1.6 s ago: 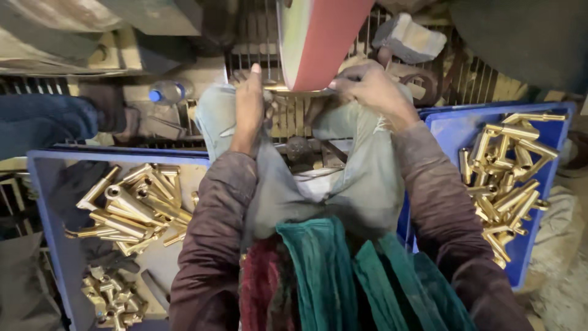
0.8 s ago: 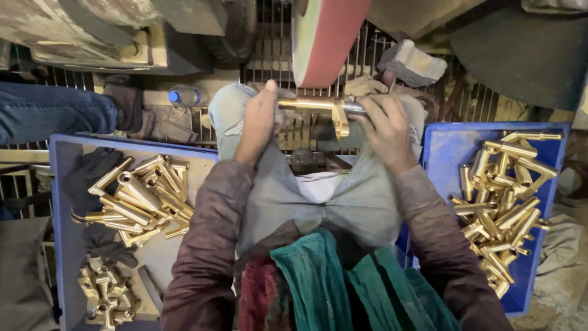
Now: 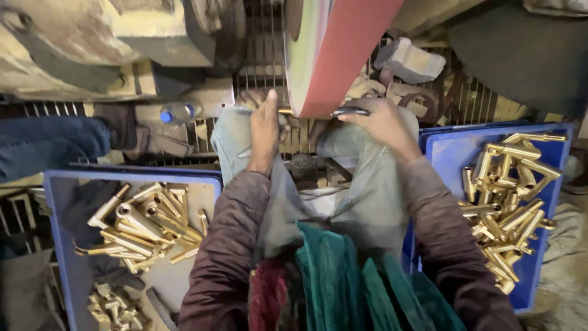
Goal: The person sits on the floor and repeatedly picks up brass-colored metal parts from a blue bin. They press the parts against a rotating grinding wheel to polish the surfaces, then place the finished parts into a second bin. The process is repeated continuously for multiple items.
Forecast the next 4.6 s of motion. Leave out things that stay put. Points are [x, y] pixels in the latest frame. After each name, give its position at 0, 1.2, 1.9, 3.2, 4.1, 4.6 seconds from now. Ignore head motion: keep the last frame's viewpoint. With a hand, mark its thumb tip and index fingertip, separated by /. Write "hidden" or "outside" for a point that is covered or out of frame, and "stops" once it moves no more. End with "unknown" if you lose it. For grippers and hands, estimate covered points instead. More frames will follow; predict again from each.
brass faucet body with side stem: [308, 114] [310, 111] [312, 113] [306, 113] [314, 141] [302, 150]
dark steel holding rod: [349, 112] [350, 110] [345, 114] [342, 112] [340, 196] [329, 208]
dark worn grip pad: [253, 99] [252, 101] [276, 132] [248, 98] [266, 139] hidden
left hand: [271, 91]/[284, 110] [268, 87]/[283, 108] [262, 93]/[275, 115] [264, 91]/[279, 111] [256, 132]/[266, 119] [307, 195]/[306, 179]
right hand: [343, 117]/[346, 106] [344, 114]/[348, 108] [342, 121]/[346, 106] [338, 120]/[344, 104] [342, 180]/[327, 190] [339, 188]/[321, 194]

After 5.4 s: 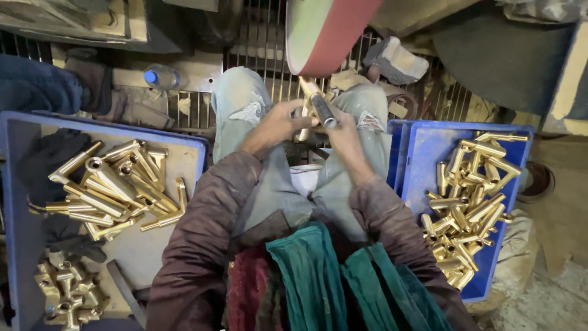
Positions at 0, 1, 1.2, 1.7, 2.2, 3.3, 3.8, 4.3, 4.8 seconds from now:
brass faucet body with side stem: [308, 99] [316, 98] [327, 107] [339, 148] [333, 146] [304, 134] [304, 148] [317, 156] [309, 144]
dark steel holding rod: [323, 111] [330, 110] [337, 160] [327, 204] [326, 203] [327, 190] [326, 203] [321, 199] [321, 178]
left hand: [315, 123]/[318, 112] [321, 118]/[324, 102] [324, 143]/[321, 132] [310, 181]/[324, 167] [307, 181]/[320, 165] [291, 175]/[297, 157] [292, 182]/[291, 168] [285, 184]/[293, 167] [287, 179]/[282, 176]
right hand: [318, 117]/[315, 103] [328, 112]/[325, 98] [335, 141]/[330, 134] [338, 177]/[333, 165] [335, 176]/[330, 160] [329, 179]/[318, 191] [318, 194]/[311, 197] [301, 206]/[297, 205] [307, 181]/[313, 188]

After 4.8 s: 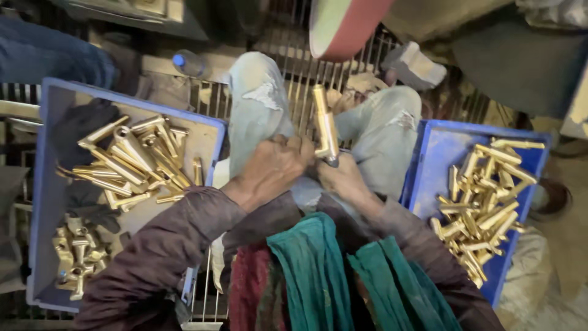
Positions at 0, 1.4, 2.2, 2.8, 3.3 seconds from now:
brass faucet body with side stem: [324, 127] [135, 147] hidden hidden hidden
dark steel holding rod: [333, 164] [344, 158] [410, 151] hidden hidden
dark worn grip pad: hidden hidden [259, 132] [259, 94] [263, 99]
left hand: [301, 157]/[297, 152] [132, 154]/[125, 161] [249, 120]/[260, 114] [259, 79]/[260, 86] [267, 86]/[264, 94]
right hand: [319, 167]/[324, 173] [328, 164]/[330, 166] [394, 148]/[390, 149] [505, 222]/[502, 219] [515, 203]/[514, 197]

